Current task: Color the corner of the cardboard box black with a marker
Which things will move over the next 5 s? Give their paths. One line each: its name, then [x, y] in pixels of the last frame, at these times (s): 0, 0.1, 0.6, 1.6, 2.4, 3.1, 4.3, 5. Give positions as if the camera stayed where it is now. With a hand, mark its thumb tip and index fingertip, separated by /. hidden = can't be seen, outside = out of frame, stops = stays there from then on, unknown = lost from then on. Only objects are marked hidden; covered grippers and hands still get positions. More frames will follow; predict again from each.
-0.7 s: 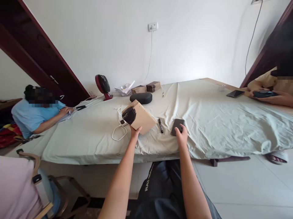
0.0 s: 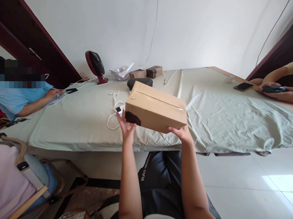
cardboard box with black-colored corner: [156, 108] [154, 109] [150, 113] [150, 122] [148, 113] [141, 95] [151, 94] [151, 95]
left hand: [137, 123]/[131, 113] [134, 124]/[129, 118] [132, 126]/[129, 126] [134, 134]/[131, 122] [136, 118]/[127, 114] [125, 90]/[123, 88] [140, 101]/[144, 101] [139, 102]/[143, 101]
right hand: [165, 127]/[176, 105] [168, 127]/[177, 106] [168, 123]/[174, 104] [178, 126]/[176, 116] [161, 132]/[178, 105] [163, 102]/[160, 95] [160, 104]/[161, 99] [160, 104]/[160, 99]

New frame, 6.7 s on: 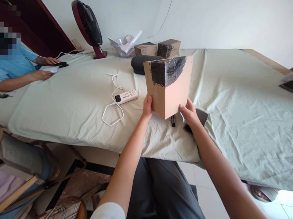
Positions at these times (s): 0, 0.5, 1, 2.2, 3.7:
cardboard box with black-colored corner: [169, 86] [170, 85] [174, 86] [173, 92] [164, 97]
left hand: [150, 95]/[155, 94] [149, 94]/[155, 94] [153, 105]/[151, 87] [148, 93]/[150, 95] [138, 93]/[145, 91]
right hand: [179, 105]/[179, 96] [180, 105]/[178, 95] [179, 110]/[179, 96] [179, 114]/[211, 81] [185, 105]/[190, 95]

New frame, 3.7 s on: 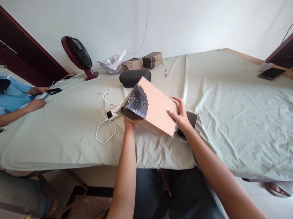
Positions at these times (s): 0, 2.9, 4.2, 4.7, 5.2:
cardboard box with black-colored corner: [149, 107] hidden [139, 115] [136, 113] [148, 113]
black marker pen: hidden [175, 115] [170, 146] [180, 144] [201, 139]
right hand: [167, 111]/[172, 100] [174, 116]/[173, 111] [155, 128]/[150, 129] [163, 129]/[162, 132] [177, 121]/[175, 124]

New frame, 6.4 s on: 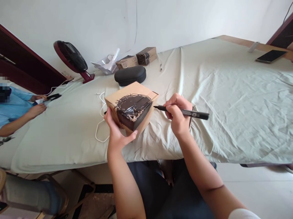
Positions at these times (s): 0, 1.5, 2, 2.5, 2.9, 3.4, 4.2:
black marker pen: [182, 113] [162, 112] [164, 109] [166, 109] [162, 119] [160, 128] [166, 125]
black marker cap: hidden hidden [161, 104] [160, 103] [153, 114] [141, 126] [152, 121]
left hand: [139, 130]/[109, 106] [123, 122]/[107, 113] [60, 204]/[56, 152] unknown
right hand: [167, 105]/[167, 111] [164, 113]/[158, 109] [163, 109]/[160, 106] [160, 108]/[161, 106] [155, 120]/[155, 116] [153, 128]/[149, 124] [158, 121]/[157, 123]

